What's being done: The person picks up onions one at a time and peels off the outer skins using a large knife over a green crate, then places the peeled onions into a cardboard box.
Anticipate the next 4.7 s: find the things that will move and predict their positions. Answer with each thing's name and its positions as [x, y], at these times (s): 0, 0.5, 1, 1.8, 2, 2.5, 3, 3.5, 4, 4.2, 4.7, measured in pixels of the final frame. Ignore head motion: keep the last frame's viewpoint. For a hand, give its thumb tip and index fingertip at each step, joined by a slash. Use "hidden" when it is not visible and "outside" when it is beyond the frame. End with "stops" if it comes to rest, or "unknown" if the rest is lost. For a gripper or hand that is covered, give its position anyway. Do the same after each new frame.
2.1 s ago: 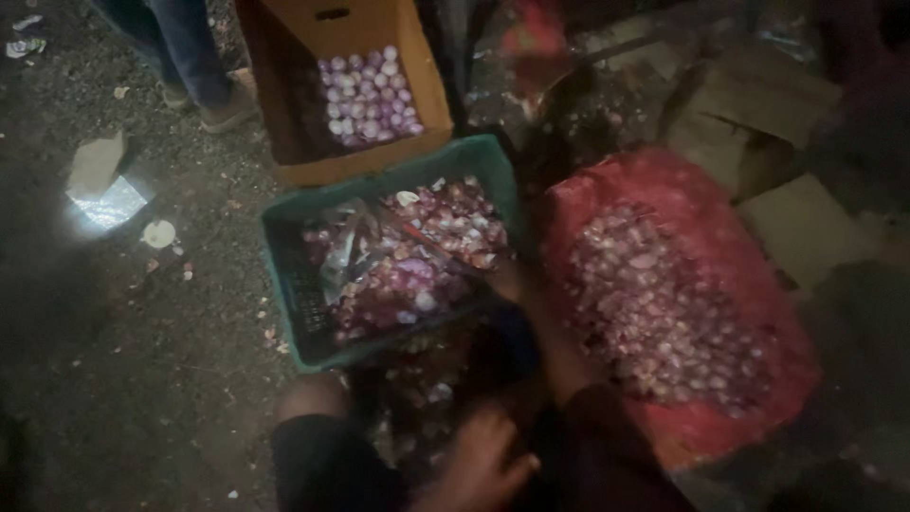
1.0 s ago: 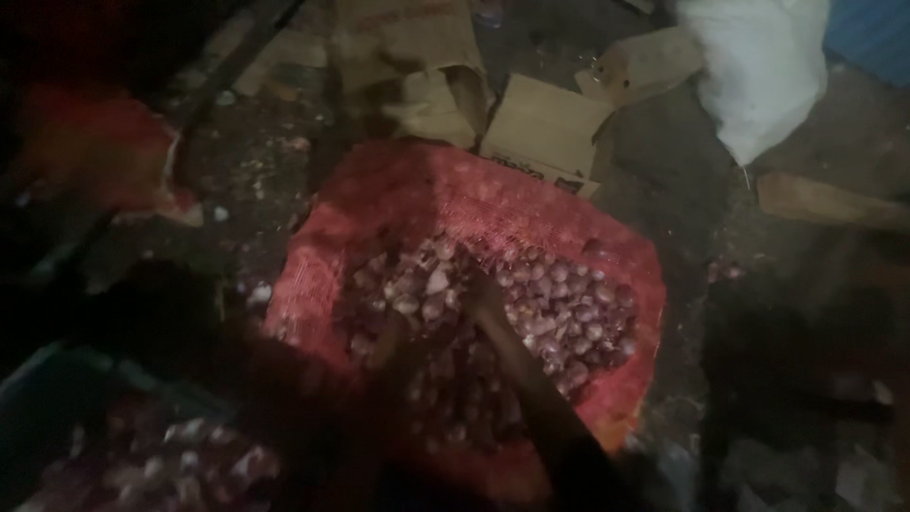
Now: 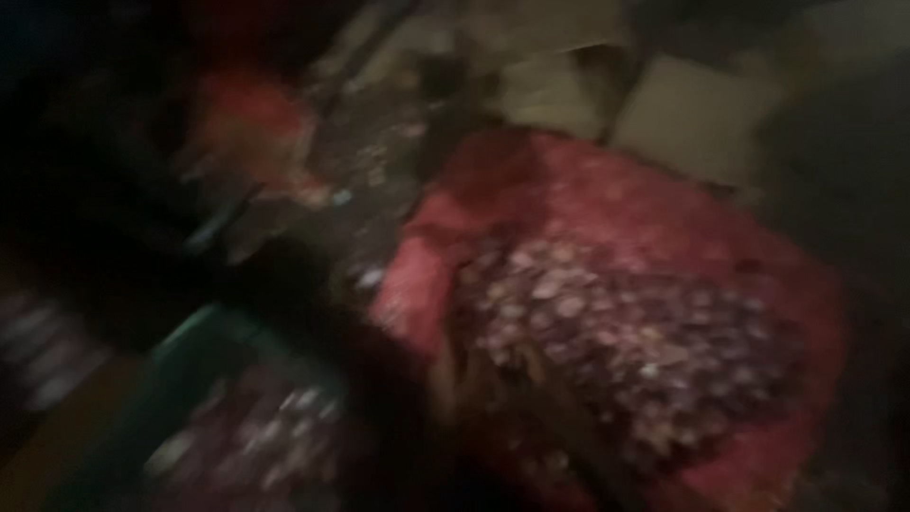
large knife with red-streaked blade: hidden [96, 501] [138, 488] outside outside outside outside outside outside outside outside
left hand: [480, 349]/[481, 337] outside outside outside outside outside outside outside outside outside outside
right hand: [464, 338]/[474, 327] outside outside outside outside outside outside outside outside outside outside

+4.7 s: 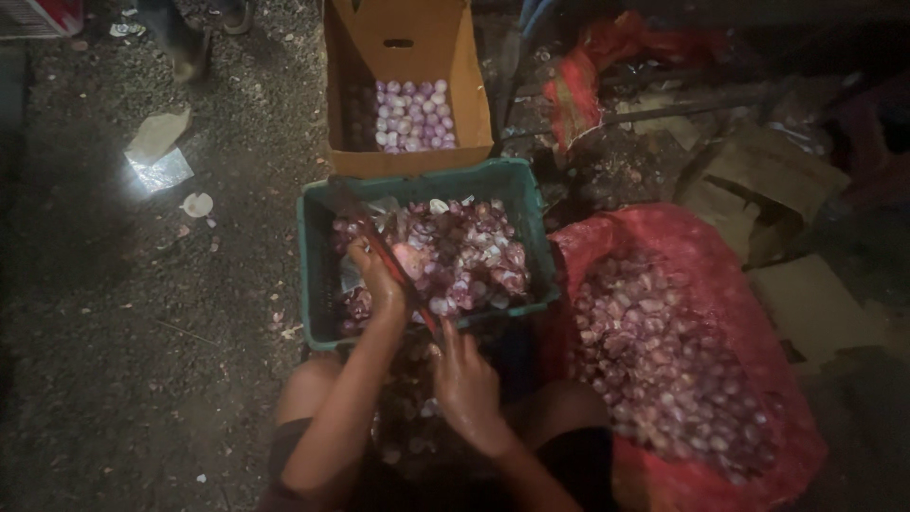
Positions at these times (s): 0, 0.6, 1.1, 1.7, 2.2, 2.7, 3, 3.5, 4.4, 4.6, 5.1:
large knife with red-streaked blade: [392, 266] [406, 236] [401, 225] [400, 235] [394, 231] [480, 275] [464, 214] [486, 196] [431, 251] [434, 251] [420, 239]
red onion: [404, 262] [416, 261] [421, 271] [420, 266] [419, 269] [393, 258] [426, 274] [448, 282] [427, 269] [422, 265] [418, 269]
left hand: [372, 239]/[373, 238] [392, 242]/[386, 239] [402, 255]/[399, 251] [393, 246]/[386, 252] [394, 246]/[390, 252] [370, 239]/[372, 236] [402, 248]/[419, 248] [433, 252]/[449, 258] [407, 249]/[413, 256] [404, 248]/[404, 257] [402, 247]/[407, 251]
right hand: [434, 352]/[446, 317] [441, 336]/[455, 300] [436, 323]/[452, 287] [441, 333]/[455, 299] [440, 318]/[453, 282] [478, 326]/[495, 299] [448, 307]/[463, 287] [466, 292]/[476, 271] [442, 346]/[453, 322] [439, 348]/[451, 325] [430, 343]/[442, 320]

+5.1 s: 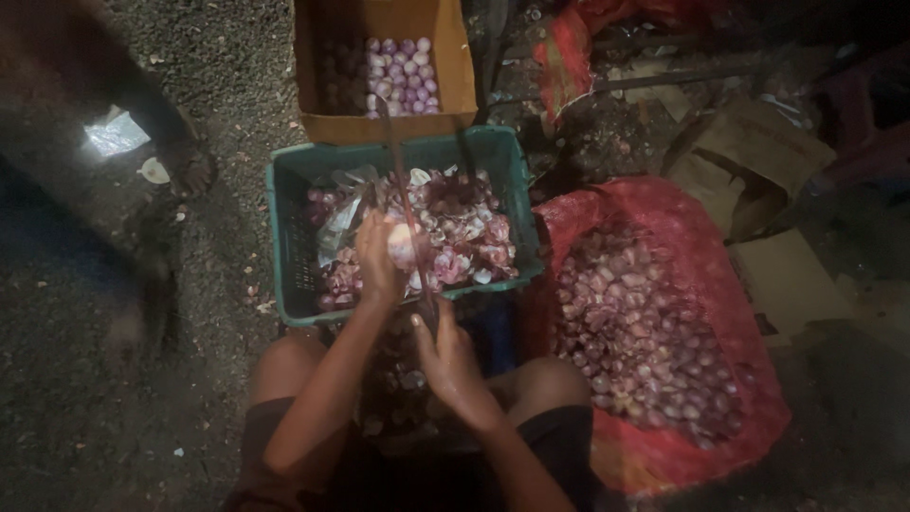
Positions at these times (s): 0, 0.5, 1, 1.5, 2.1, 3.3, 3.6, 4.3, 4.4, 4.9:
large knife with red-streaked blade: [407, 213] [406, 216] [388, 223] [449, 230] [407, 223] [465, 251] [404, 215] [545, 178] [539, 179] [519, 165]
red onion: [405, 245] [397, 237] [398, 248] [397, 245] [392, 244] [432, 271] [428, 272] [424, 273] [427, 277] [414, 275]
left hand: [388, 221]/[393, 226] [379, 211]/[386, 216] [375, 224]/[400, 228] [382, 222]/[384, 223] [382, 223]/[387, 224] [416, 247]/[414, 260] [411, 244]/[406, 262] [417, 246]/[427, 248] [417, 248]/[429, 253] [408, 234]/[418, 241]
right hand: [418, 321]/[429, 298] [410, 319]/[424, 294] [405, 308]/[418, 280] [414, 322]/[421, 308] [411, 324]/[422, 300] [435, 307]/[446, 291] [426, 301]/[438, 277] [456, 289]/[465, 288] [456, 290]/[463, 290] [494, 267]/[498, 262]

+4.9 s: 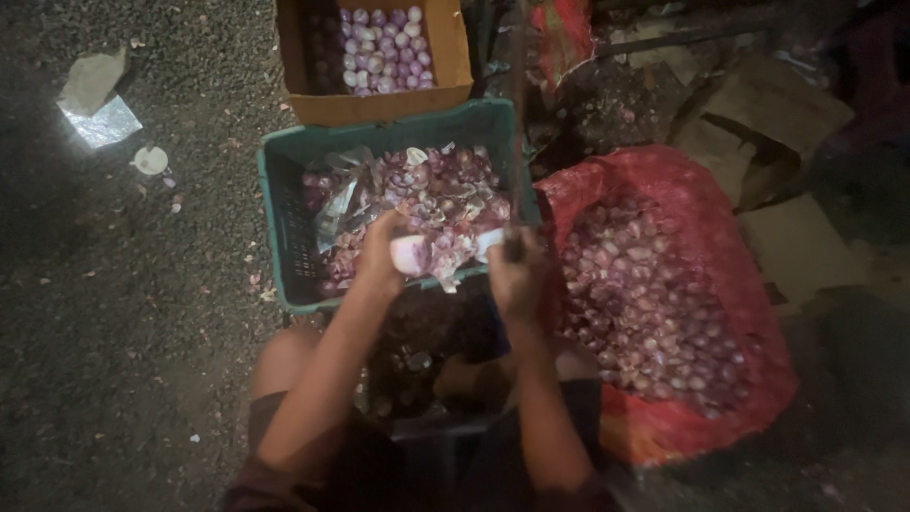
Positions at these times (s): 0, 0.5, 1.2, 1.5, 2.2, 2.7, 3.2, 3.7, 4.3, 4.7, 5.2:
large knife with red-streaked blade: [516, 135] [374, 187] [520, 151] [557, 173] [515, 153] [483, 146] [455, 151] [349, 219] [367, 203] [436, 219] [461, 197]
red onion: [409, 255] [420, 255] [435, 280] [439, 263] [438, 266] [418, 249] [432, 257] [412, 242] [396, 232] [398, 239] [424, 262]
left hand: [401, 212]/[412, 220] [399, 216]/[412, 221] [408, 220]/[420, 222] [400, 222]/[419, 225] [422, 224]/[423, 223] [365, 206]/[382, 194] [401, 210]/[421, 208] [386, 203]/[391, 204] [360, 193]/[363, 198] [369, 197]/[371, 196] [423, 219]/[399, 185]
right hand: [492, 244]/[496, 238] [433, 266]/[447, 245] [461, 260]/[461, 253] [476, 252]/[476, 251] [457, 260]/[456, 253] [461, 253]/[466, 246] [443, 264]/[448, 243] [431, 282]/[447, 256] [428, 286]/[446, 258] [443, 270]/[455, 258] [446, 266]/[450, 257]

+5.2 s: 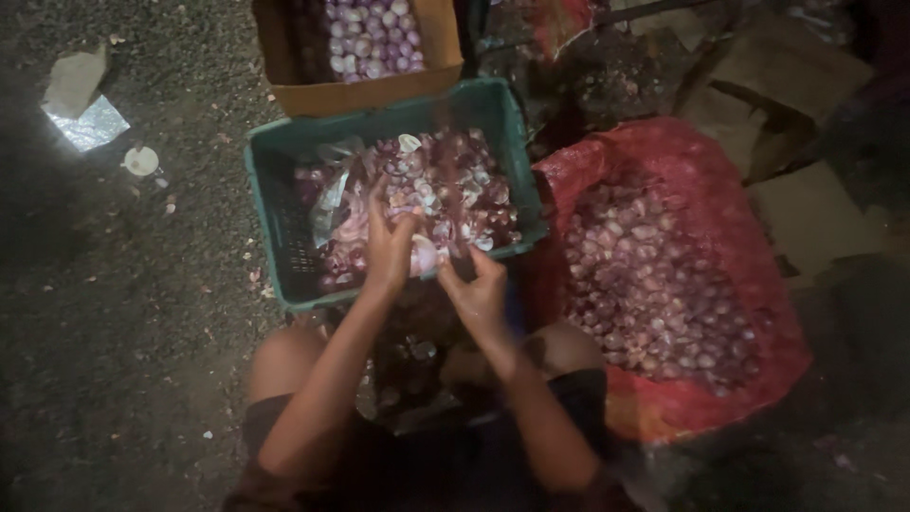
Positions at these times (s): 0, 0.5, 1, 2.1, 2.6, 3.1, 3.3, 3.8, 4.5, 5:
large knife with red-streaked blade: [452, 185] [525, 143] [489, 149] [554, 170] [495, 142] [398, 161] [378, 215] [364, 170] [364, 202] [325, 211]
red onion: [419, 255] [419, 256] [434, 259] hidden [401, 266] [395, 248] [391, 253] [387, 248] [380, 240] [369, 227]
left hand: [415, 210]/[388, 176] [410, 213]/[419, 222] [429, 224]/[415, 222] [453, 277]/[455, 235] [402, 224]/[406, 229] [385, 204]/[400, 208] [376, 211]/[389, 213] [391, 221]/[388, 228] [347, 202]/[366, 205] [334, 201]/[354, 205]
right hand: [440, 258]/[444, 249] [459, 250]/[456, 251] [451, 256]/[451, 253] [489, 232]/[488, 236] [454, 239]/[457, 224] [408, 270]/[428, 245] [404, 275]/[422, 254] [398, 283]/[417, 254] [410, 279]/[419, 241] [411, 289]/[409, 252]

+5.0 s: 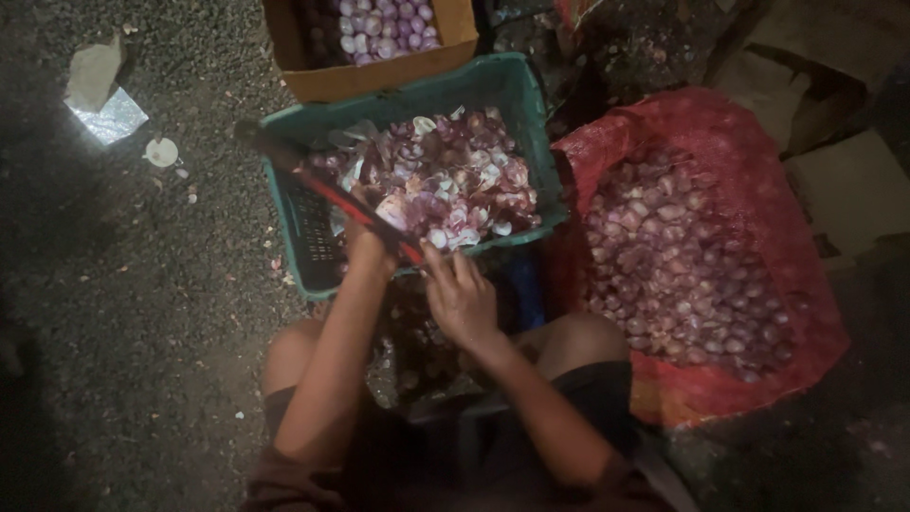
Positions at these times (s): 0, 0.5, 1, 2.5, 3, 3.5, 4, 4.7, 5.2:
large knife with red-streaked blade: [344, 201] [371, 191] [351, 198] [366, 187] [461, 127] [461, 235] [483, 201] [529, 223] hidden
red onion: [391, 215] [398, 221] [388, 215] [395, 227] [411, 229] [370, 195] outside hidden hidden
left hand: [355, 190]/[375, 193] [357, 188]/[365, 190] [347, 193]/[386, 189] [354, 205]/[386, 196] [373, 175]/[390, 177] [341, 182]/[370, 175] [322, 43]/[325, 42] [467, 300]/[464, 286] [481, 295]/[477, 289]
right hand: [433, 278]/[429, 241] [448, 255]/[452, 220] [440, 275]/[437, 237] [446, 263]/[445, 226] [462, 239]/[479, 214] [444, 253]/[447, 255] [459, 246]/[465, 244] [582, 263]/[587, 233] [573, 280]/[568, 270]

